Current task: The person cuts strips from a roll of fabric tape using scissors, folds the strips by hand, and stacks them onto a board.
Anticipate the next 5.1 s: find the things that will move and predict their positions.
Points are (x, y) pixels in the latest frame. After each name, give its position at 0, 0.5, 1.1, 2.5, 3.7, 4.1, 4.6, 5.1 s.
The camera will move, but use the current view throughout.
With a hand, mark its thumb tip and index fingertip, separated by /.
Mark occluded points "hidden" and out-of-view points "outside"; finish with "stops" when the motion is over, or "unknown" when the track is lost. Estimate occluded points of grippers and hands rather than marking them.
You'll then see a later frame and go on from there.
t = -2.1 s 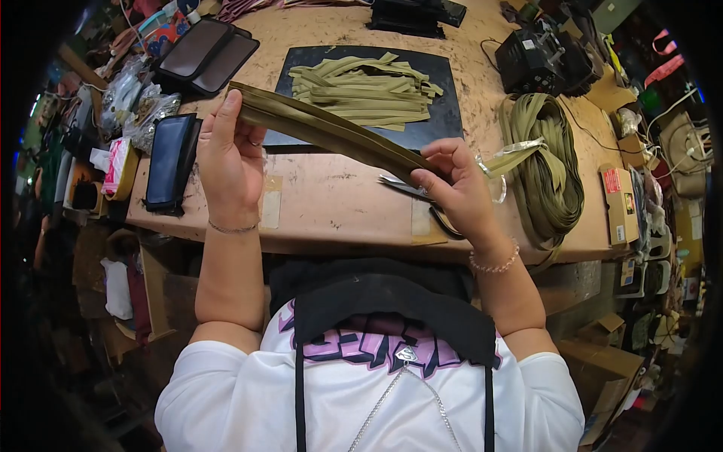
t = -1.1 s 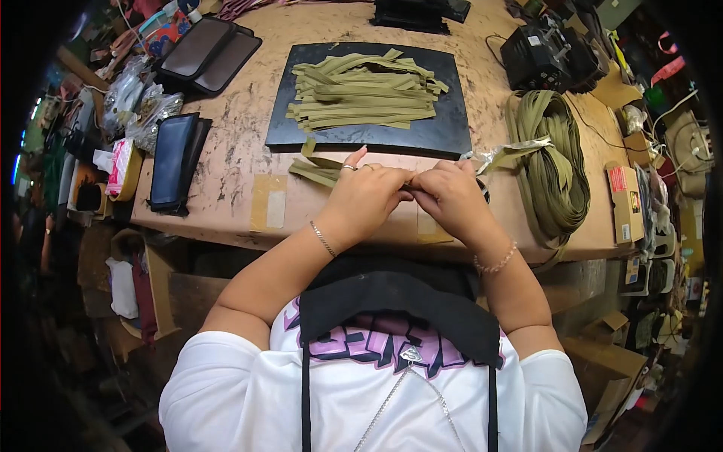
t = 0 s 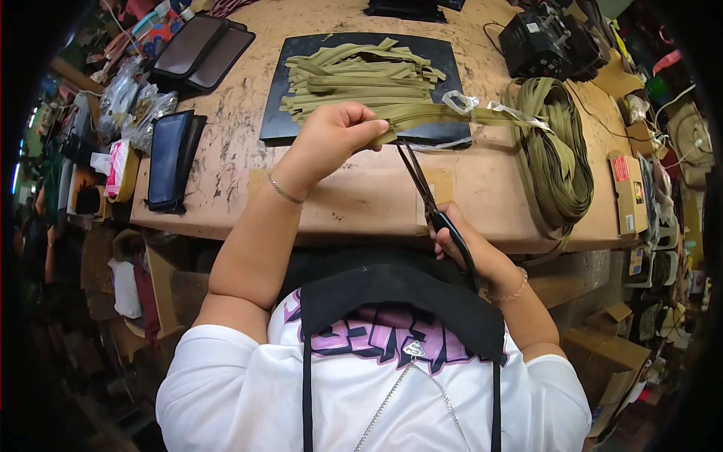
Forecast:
black-handled scissors: (433, 211) (427, 194) (434, 190) (397, 185) stops
olive fabric strip: (382, 136) (393, 145) (381, 149) (360, 91) (411, 180) (415, 165) (416, 170) (333, 109)
olive fabric strip: hidden hidden (383, 140) (359, 104) (359, 104) hidden hidden hidden
left hand: (385, 123)/(382, 132) (399, 135)/(399, 141) (385, 148)/(388, 137) (305, 110)/(301, 104) (399, 163)/(408, 155) (413, 144)/(417, 126) (415, 145)/(418, 135) (225, 76)/(241, 66)
right hand: (434, 234)/(432, 218) (413, 213)/(424, 198) (449, 198)/(456, 175) (495, 97)/(485, 85) (408, 184)/(403, 179) (409, 175)/(410, 176) (408, 178)/(409, 180) (425, 169)/(434, 167)

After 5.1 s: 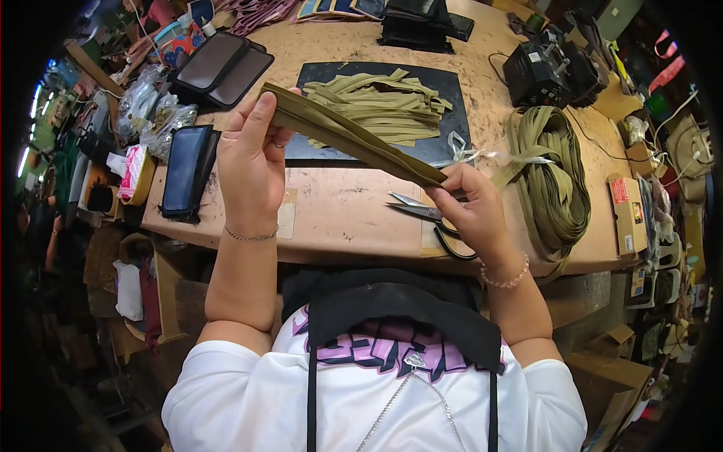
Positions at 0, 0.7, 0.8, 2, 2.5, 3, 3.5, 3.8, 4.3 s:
black-handled scissors: (434, 215) (434, 215) (434, 215) (442, 234) (432, 231) (427, 231) (436, 218) (437, 235) (437, 235)
olive fabric strip: (352, 137) (331, 152) (351, 170) (380, 164) (380, 185) (377, 189) (387, 185) (396, 200) (374, 139)
olive fabric strip: hidden hidden hidden hidden hidden hidden (389, 179) (401, 200) (380, 133)
left hand: (260, 99)/(274, 91) (261, 105)/(252, 93) (324, 143)/(314, 105) (383, 157)/(380, 161) (392, 172)/(389, 177) (393, 175)/(392, 179) (391, 187)/(390, 181) (401, 214)/(408, 190) (328, 142)/(325, 138)
right hand: (431, 194)/(439, 191) (415, 202)/(417, 199) (411, 206)/(414, 202) (441, 260)/(441, 242) (415, 258)/(425, 234) (418, 247)/(425, 233) (445, 234)/(455, 209) (414, 205)/(409, 190) (445, 169)/(446, 160)

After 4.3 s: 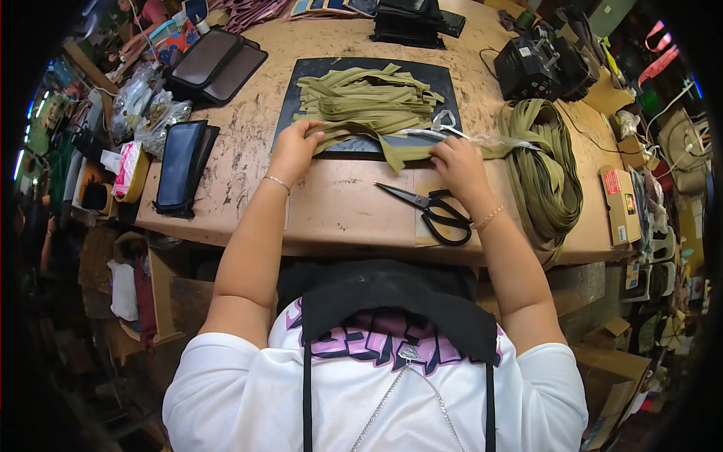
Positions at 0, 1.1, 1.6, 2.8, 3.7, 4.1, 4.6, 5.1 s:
black-handled scissors: (428, 205) (428, 205) (428, 205) (428, 205) (431, 208) (426, 220) (413, 209) (416, 209)
olive fabric strip: (367, 131) (401, 181) (407, 184) (330, 155) (369, 156) (369, 157) (380, 171) (374, 172)
left hand: (322, 134)/(319, 130) (398, 150)/(401, 131) (398, 149)/(403, 142) (285, 123)/(260, 104) (367, 152)/(363, 160) (370, 147)/(370, 152) (382, 161)/(385, 163) (375, 164)/(374, 169)
right hand: (437, 159)/(438, 150) (399, 193)/(402, 191) (405, 188)/(406, 196) (403, 189)/(406, 184) (447, 237)/(451, 215) (424, 245)/(418, 232) (399, 234)/(408, 217) (414, 229)/(425, 219)

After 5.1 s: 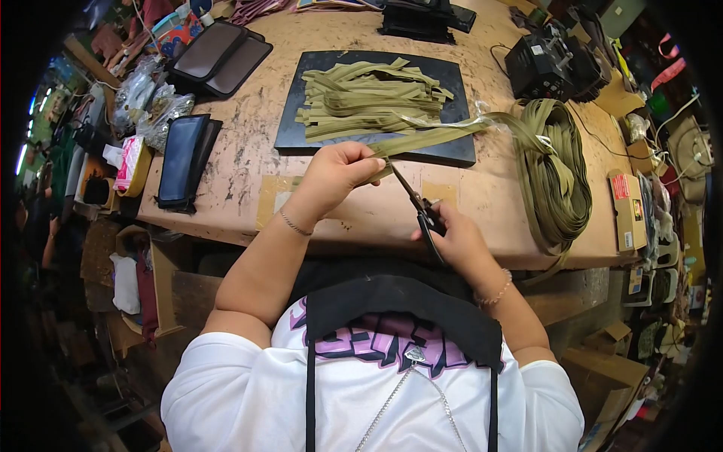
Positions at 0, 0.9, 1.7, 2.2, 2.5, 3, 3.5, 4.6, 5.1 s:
black-handled scissors: (423, 212) (475, 209) stops
olive fabric strip: (380, 172) (378, 126) (359, 100) (423, 202) (409, 196) (417, 201) (416, 205) (355, 141) (330, 136)
olive fabric strip: (382, 166) (377, 123) (362, 127) (362, 127) (362, 127) (362, 127) (362, 127) hidden hidden
left hand: (380, 164)/(379, 169) (324, 134)/(321, 125) (314, 105)/(313, 100) (414, 191)/(425, 180) (408, 168)/(417, 148) (416, 176)/(421, 151) (414, 181)/(421, 170) (270, 104)/(285, 95) (238, 107)/(249, 98)
right hand: (420, 231)/(431, 220) (438, 125)/(438, 104) (473, 133)/(475, 116) (430, 193)/(419, 182) (416, 214)/(410, 204) (409, 208)/(414, 207) (408, 211)/(414, 212) (419, 194)/(436, 195) (420, 188)/(421, 182)

